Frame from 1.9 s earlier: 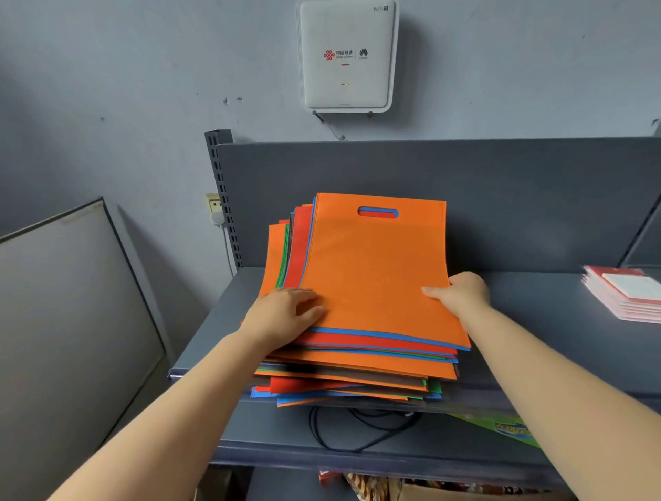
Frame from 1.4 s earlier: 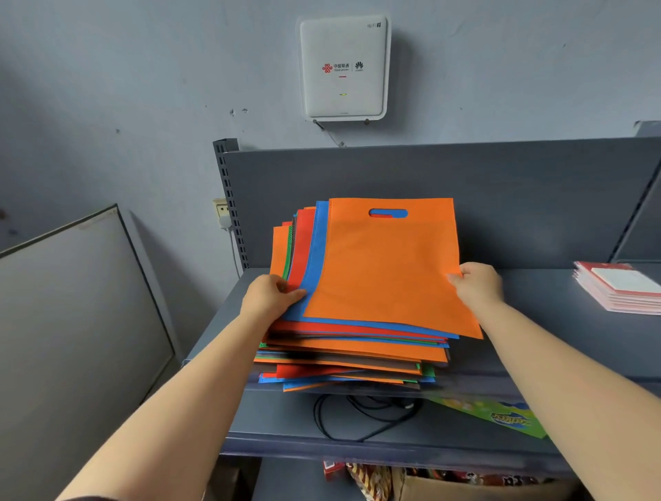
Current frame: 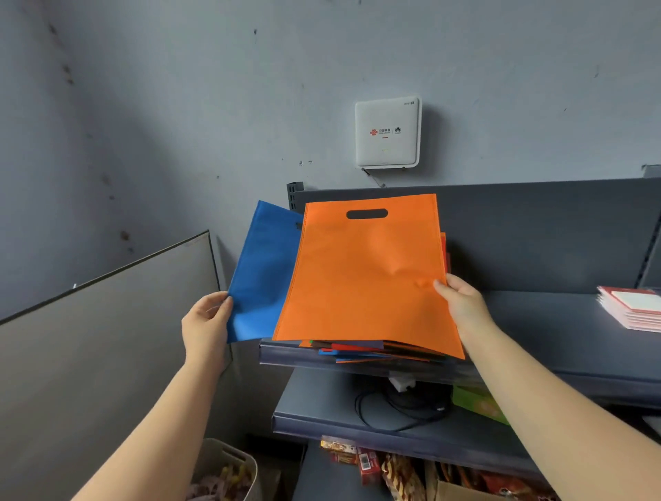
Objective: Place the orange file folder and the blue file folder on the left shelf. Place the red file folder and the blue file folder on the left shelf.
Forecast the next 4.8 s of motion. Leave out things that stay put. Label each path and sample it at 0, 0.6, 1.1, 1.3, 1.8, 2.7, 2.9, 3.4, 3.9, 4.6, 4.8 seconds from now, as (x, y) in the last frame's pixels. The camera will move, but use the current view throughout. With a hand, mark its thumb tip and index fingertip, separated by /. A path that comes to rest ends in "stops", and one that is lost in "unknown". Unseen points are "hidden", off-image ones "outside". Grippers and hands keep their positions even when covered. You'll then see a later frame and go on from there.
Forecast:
orange file folder bag: (370, 271) (159, 369) outside outside outside outside outside outside outside stops
blue file folder bag: (271, 274) outside hidden hidden hidden hidden hidden hidden hidden hidden hidden
right hand: (434, 278)/(426, 270) (257, 382)/(244, 378) outside outside outside unknown

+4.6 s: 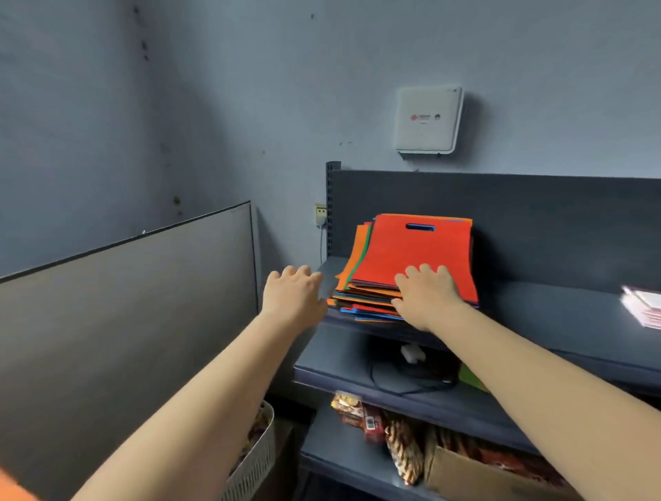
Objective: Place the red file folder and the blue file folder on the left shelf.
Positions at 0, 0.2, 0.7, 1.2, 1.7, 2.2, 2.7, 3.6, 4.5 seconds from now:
red file folder bag: (415, 253) (415, 253) (420, 256) (437, 258) (426, 262) (396, 236) (236, 249) hidden hidden
blue file folder bag: hidden hidden (417, 296) (376, 254) (362, 255) (309, 235) (77, 303) hidden hidden
left hand: (325, 293)/(319, 276) (358, 278)/(355, 264) (396, 275)/(393, 274) (372, 269)/(357, 274) (340, 264)/(344, 264) (280, 260)/(281, 246) outside unknown
right hand: (390, 294)/(399, 279) (421, 283)/(432, 272) (452, 282)/(471, 294) (492, 285)/(493, 288) (482, 281)/(484, 274) (454, 265)/(454, 250) (317, 291)/(315, 280) outside unknown

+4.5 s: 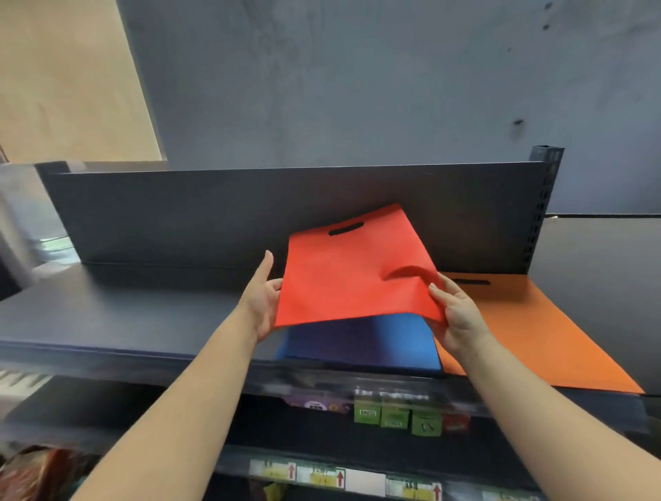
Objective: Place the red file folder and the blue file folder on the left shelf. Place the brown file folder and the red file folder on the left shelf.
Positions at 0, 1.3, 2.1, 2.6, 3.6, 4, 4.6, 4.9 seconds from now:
red file folder bag: (356, 274) (185, 298) (206, 337) stops
left hand: (278, 256)/(307, 285) (191, 311)/(184, 307) (388, 254)/(386, 234) outside outside unknown
right hand: (425, 285)/(423, 270) (293, 322)/(291, 320) (454, 275)/(469, 263) outside unknown

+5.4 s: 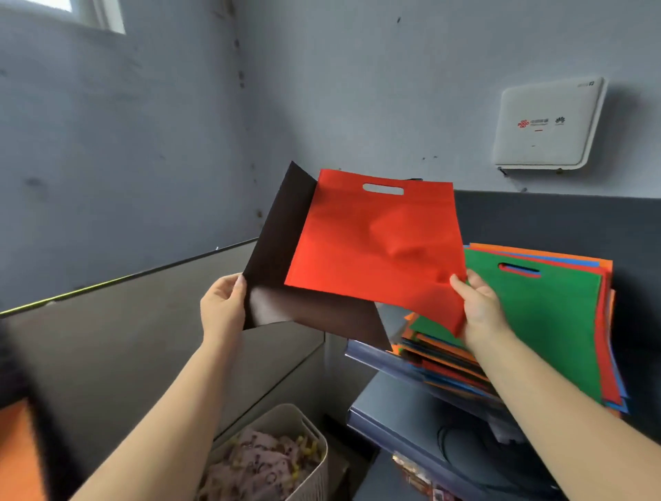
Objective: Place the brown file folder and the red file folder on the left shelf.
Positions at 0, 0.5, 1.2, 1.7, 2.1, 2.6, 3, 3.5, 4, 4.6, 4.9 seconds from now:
red file folder bag: (382, 240) (111, 269) hidden hidden hidden hidden hidden hidden hidden hidden hidden
brown file folder bag: (284, 263) outside hidden hidden hidden hidden hidden hidden hidden hidden hidden
left hand: (243, 278)/(251, 277) outside unknown
right hand: (446, 278)/(446, 267) (191, 321)/(182, 311) unknown

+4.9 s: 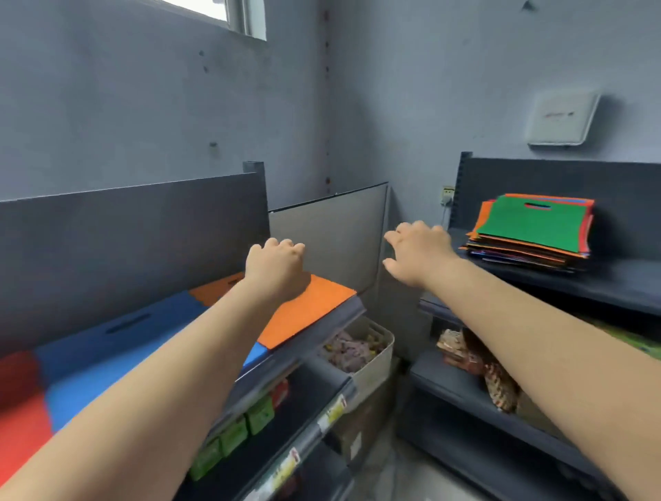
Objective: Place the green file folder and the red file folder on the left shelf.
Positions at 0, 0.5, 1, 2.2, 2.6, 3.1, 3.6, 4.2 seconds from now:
green file folder bag: (534, 223) (534, 223) (534, 223) (558, 219) (544, 223) (500, 188) (405, 193) (290, 213)
red file folder bag: hidden hidden (568, 220) (505, 213) (493, 215) (442, 182) (368, 185) (270, 259)
left hand: (303, 265)/(296, 254) (451, 236)/(449, 225) (498, 239)/(494, 232) (494, 231)/(482, 228) (473, 220)/(472, 218) (416, 196)/(419, 191) (346, 204)/(353, 196) (247, 277)/(245, 269)
right hand: (382, 252)/(388, 234) (515, 240)/(524, 230) (558, 243)/(571, 244) (619, 240)/(614, 236) (590, 235)/(591, 235) (541, 207)/(541, 197) (449, 210)/(449, 203) (356, 229)/(353, 219)

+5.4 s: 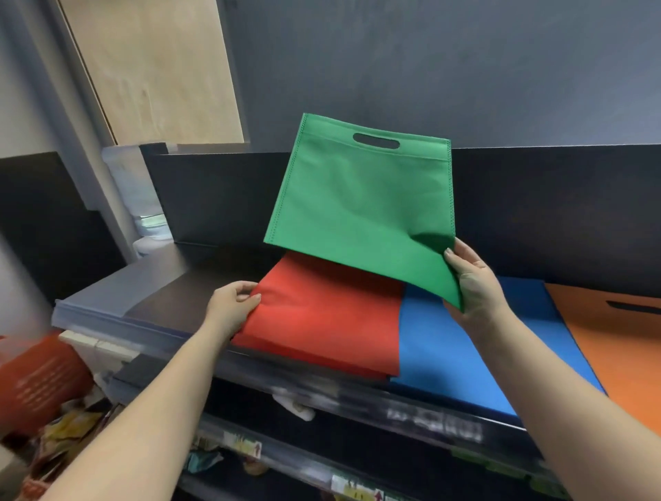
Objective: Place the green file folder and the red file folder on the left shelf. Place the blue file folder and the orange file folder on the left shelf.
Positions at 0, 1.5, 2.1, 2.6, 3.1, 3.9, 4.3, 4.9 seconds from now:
green file folder bag: (367, 205) (137, 237) (132, 271) (134, 273) (131, 275) hidden hidden hidden
red file folder bag: (328, 308) (382, 311) (382, 311) (382, 311) (382, 311) (382, 311) (382, 311) hidden
left hand: (258, 297)/(258, 289) (88, 258)/(89, 246) (93, 280)/(98, 270) (101, 283)/(106, 276) (131, 245)/(138, 230) (383, 262)/(394, 223) outside unknown
right hand: (440, 252)/(434, 232) (195, 259)/(188, 253) (174, 278)/(177, 285) (168, 279)/(183, 275) (183, 254)/(199, 249) (549, 351)/(627, 311) unknown

